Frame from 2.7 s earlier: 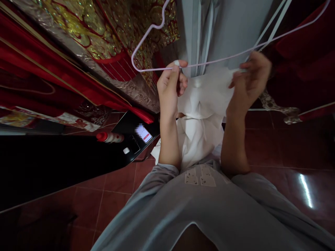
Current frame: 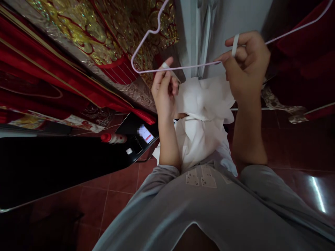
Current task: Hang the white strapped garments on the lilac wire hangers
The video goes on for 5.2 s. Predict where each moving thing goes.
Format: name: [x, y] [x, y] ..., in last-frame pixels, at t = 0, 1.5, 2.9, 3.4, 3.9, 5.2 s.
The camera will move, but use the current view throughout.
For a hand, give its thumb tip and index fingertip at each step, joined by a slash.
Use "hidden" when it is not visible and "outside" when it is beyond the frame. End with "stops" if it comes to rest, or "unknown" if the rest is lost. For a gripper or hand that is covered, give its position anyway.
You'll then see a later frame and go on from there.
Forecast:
left hand: [167, 71]/[172, 62] [170, 37]/[169, 45] [147, 63]/[158, 69] [147, 64]/[157, 71] [151, 63]/[161, 71] [155, 63]/[164, 73]

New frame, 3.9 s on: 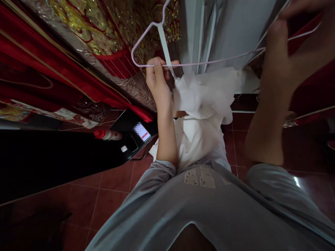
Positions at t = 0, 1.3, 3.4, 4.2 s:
left hand: [153, 58]/[163, 67] [158, 58]/[167, 68] [154, 58]/[161, 66] [146, 19]/[158, 10]
right hand: [277, 29]/[278, 33] [193, 126]/[192, 125] unknown

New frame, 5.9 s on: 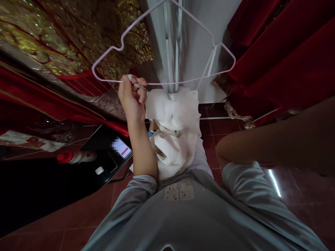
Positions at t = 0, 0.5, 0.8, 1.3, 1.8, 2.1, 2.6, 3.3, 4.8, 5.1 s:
lilac wire hanger: [167, 83] [174, 81] [174, 82] [169, 84] [174, 83] [178, 82] [181, 86] [180, 87] [179, 83] [178, 83]
left hand: [122, 76]/[135, 83] [124, 75]/[136, 83] [123, 72]/[134, 84] [118, 72]/[133, 83] [123, 74]/[136, 85] [128, 78]/[144, 87] [94, 85]/[86, 79] [105, 68]/[114, 70] [130, 78]/[138, 86] [132, 82]/[140, 84]

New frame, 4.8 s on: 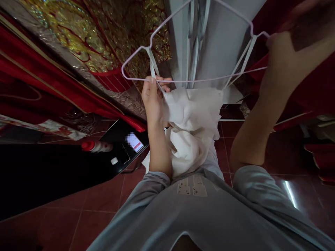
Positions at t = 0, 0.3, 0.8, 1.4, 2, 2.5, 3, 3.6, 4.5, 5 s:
lilac wire hanger: [199, 81] [197, 81] [199, 83] [199, 84] [190, 83] [193, 82] [193, 83] [196, 82] [208, 84] [208, 82]
white strapped dress: [192, 128] [186, 131] [184, 131] [184, 129] [188, 129] [189, 128] [193, 126] [190, 128] [186, 129] [187, 129]
left hand: [152, 75]/[160, 83] [153, 79]/[161, 81] [154, 76]/[160, 85] [113, 64]/[113, 55] [155, 73]/[163, 77] [158, 75]/[160, 75] [156, 74]/[158, 75] [161, 77]/[160, 76] [134, 64]/[133, 56] [157, 63]/[154, 58]
right hand: [272, 42]/[287, 22] [180, 101]/[182, 85] [186, 96]/[187, 85] [185, 98]/[185, 85] [211, 84]/[215, 70] [245, 50]/[242, 55] [320, 28]/[304, 22] [190, 88]/[201, 67] [201, 89]/[210, 71] [202, 89]/[210, 72]

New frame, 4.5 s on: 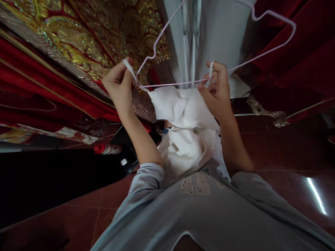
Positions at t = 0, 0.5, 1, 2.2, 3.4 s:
lilac wire hanger: [207, 79] [206, 78] [206, 77] [200, 76] [200, 80]
left hand: [132, 68]/[130, 61] [154, 65]/[149, 60] [149, 80]/[153, 82] [148, 78]/[153, 81] [147, 71]/[155, 77]
right hand: [200, 86]/[208, 66] [201, 85]/[208, 66] [195, 87]/[203, 67] [251, 34]/[258, 24] [191, 90]/[187, 77]

